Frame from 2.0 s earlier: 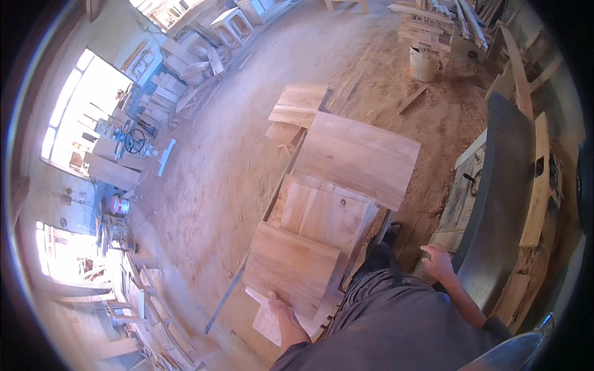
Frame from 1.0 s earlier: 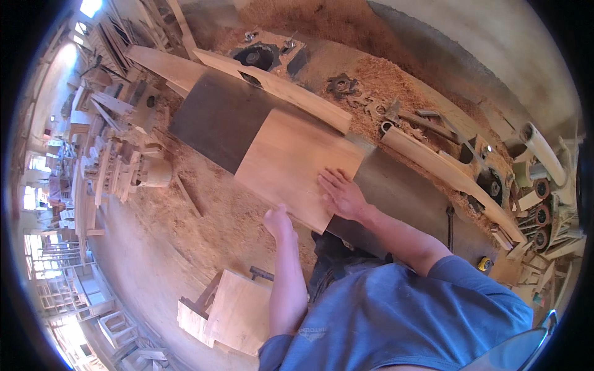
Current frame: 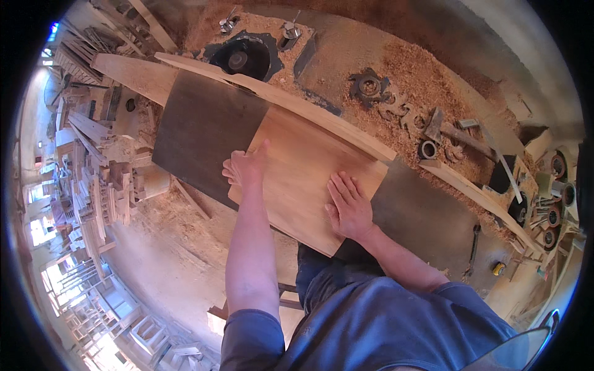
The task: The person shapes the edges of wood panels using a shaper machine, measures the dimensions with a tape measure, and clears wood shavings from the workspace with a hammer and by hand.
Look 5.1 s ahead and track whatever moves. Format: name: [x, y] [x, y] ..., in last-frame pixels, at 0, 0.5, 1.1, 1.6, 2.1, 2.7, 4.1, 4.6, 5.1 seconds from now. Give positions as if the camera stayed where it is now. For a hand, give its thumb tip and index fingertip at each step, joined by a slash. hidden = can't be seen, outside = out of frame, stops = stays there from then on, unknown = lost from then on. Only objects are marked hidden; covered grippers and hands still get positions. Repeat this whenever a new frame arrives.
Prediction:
square wood panel: [305, 176] [277, 164] [234, 142] [192, 121] [214, 195] [280, 209] [276, 167] [233, 147] [195, 122]
left hand: [268, 145]/[244, 157] [240, 132]/[218, 146] [199, 112]/[188, 130] [163, 96]/[159, 102] [193, 233]/[201, 232] [269, 249]/[250, 248] [238, 137]/[208, 148] [199, 118]/[178, 131] [169, 99]/[158, 108]
right hand: [331, 206]/[332, 183] [296, 193]/[299, 167] [240, 166]/[241, 138] [185, 137]/[190, 111] [206, 206]/[199, 185] [310, 235]/[303, 212] [297, 190]/[300, 165] [242, 163]/[247, 137] [194, 135]/[201, 112]

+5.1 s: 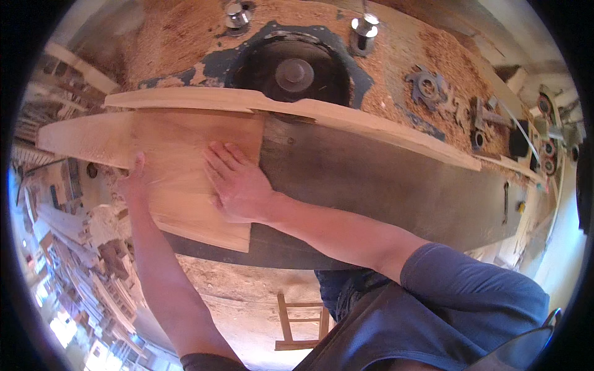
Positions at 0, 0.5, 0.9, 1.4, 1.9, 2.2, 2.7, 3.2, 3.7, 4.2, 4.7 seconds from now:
square wood panel: [193, 174] [310, 223] [380, 220] [401, 220] [425, 246] stops
yellow tape measure: [521, 207] [521, 207] [521, 207] [520, 188] [483, 246] [464, 277] [454, 274] [476, 173] [460, 209] [464, 180] [460, 198]
left hand: [142, 155]/[131, 171] [240, 216]/[206, 239] [360, 260]/[333, 273] [400, 267]/[374, 269] [473, 249]/[465, 239] [454, 271]/[457, 255] [444, 269]/[441, 269] [318, 370]/[316, 367] [369, 299]/[370, 294] [337, 321]/[335, 312] [401, 265]/[396, 261]
right hand: [216, 200]/[211, 165] [349, 260]/[349, 226] [494, 198]/[497, 190] [517, 191]/[518, 183] [476, 238]/[475, 225] [455, 267]/[450, 263] [451, 267]/[438, 265] [471, 176]/[467, 173] [450, 202]/[445, 198] [452, 174]/[449, 171] [449, 187]/[446, 187]

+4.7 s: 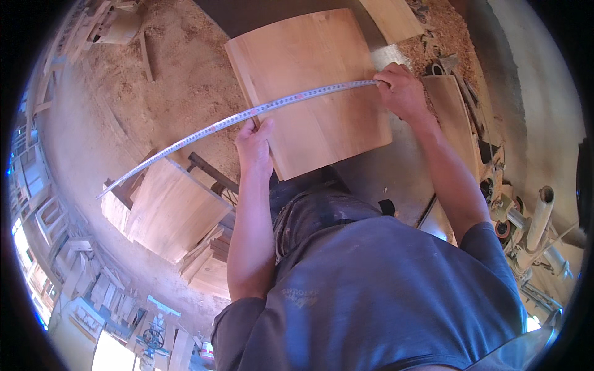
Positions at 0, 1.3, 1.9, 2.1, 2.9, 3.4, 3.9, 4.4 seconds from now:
yellow tape measure: [387, 82] [382, 74] [385, 74] [390, 75] [392, 77] [389, 76] [390, 74] [385, 70]
left hand: [271, 118]/[269, 111] [269, 109]/[272, 113] [268, 110]/[272, 115] [263, 113]/[264, 114] [253, 114]/[255, 112] [252, 115]/[253, 114] [255, 116]/[255, 117] [266, 111]/[268, 119]

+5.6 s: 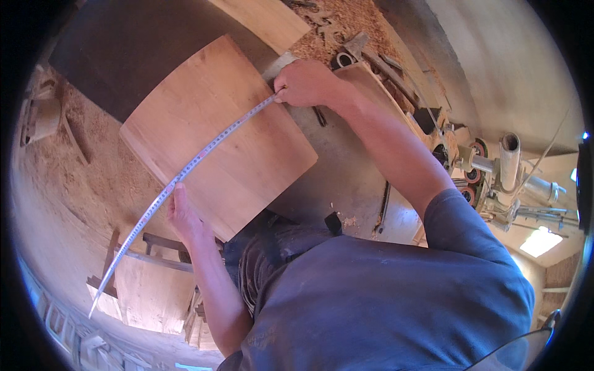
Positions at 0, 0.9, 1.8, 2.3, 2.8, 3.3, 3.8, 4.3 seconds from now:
square wood panel: [217, 137] [208, 144] [211, 133] [193, 126] [179, 118] [167, 97] stops
yellow tape measure: [285, 92] [274, 95] [369, 199] [360, 198] [373, 202] stops
wooden-handled hammer: [381, 67] [381, 67] [381, 67] [381, 67] [385, 71] [378, 68] outside outside
left hand: [176, 186]/[178, 181] [170, 191]/[173, 184] [195, 197]/[194, 188] [175, 191]/[173, 181] [156, 183]/[154, 178] outside outside outside
right hand: [280, 98]/[283, 94] [277, 99]/[276, 95] [362, 198]/[364, 196] [352, 202]/[357, 195] [404, 112]/[409, 98] [393, 92]/[393, 82] outside outside

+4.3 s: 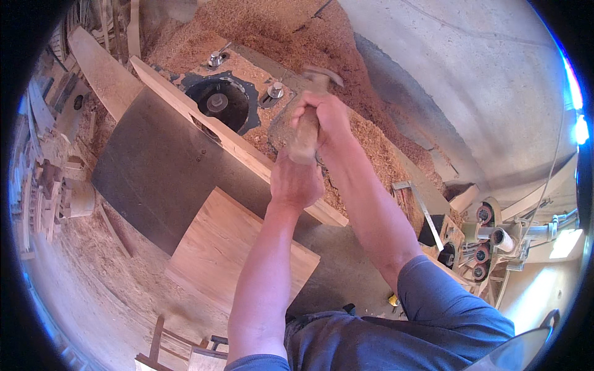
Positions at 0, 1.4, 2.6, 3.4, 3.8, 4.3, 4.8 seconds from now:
wooden-handled hammer: [310, 113] [263, 215] [398, 189] [300, 36] [260, 15] [306, 55] [394, 190]
left hand: [317, 168]/[311, 159] [315, 171]/[311, 176] [317, 170]/[310, 175] [317, 169]/[309, 173] [323, 171]/[316, 175] [322, 171]/[315, 173] [203, 246]/[178, 238]
right hand: [303, 92]/[302, 101] [288, 239]/[290, 230] [389, 218]/[387, 213] [318, 50]/[300, 35] [280, 27]/[263, 15] [327, 52]/[308, 43] [397, 199]/[389, 181]

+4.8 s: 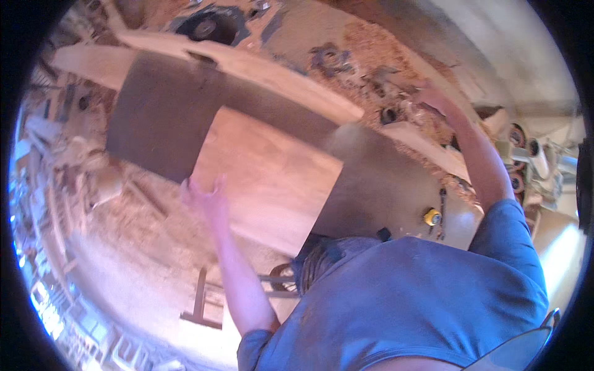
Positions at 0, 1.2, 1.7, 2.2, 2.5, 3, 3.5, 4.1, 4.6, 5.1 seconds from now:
square wood panel: [265, 179] [266, 156] [229, 143] [189, 128] [162, 116] [142, 147] [241, 194] [263, 167] [264, 157] [249, 153]
left hand: [217, 179]/[191, 177] [225, 131]/[194, 141] [190, 120]/[162, 133] [154, 106]/[139, 121] [133, 100]/[122, 116] [109, 166]/[103, 171] [279, 236]/[288, 233] [249, 190]/[212, 215] [225, 131]/[184, 136] [206, 116]/[172, 134]
right hand: [413, 99]/[401, 82] [295, 182]/[296, 158] [249, 169]/[250, 140] [198, 148]/[200, 119] [164, 132]/[167, 105] [143, 157]/[141, 130] [237, 201]/[228, 177] [298, 180]/[295, 157] [292, 181]/[288, 158] [275, 177]/[272, 152]

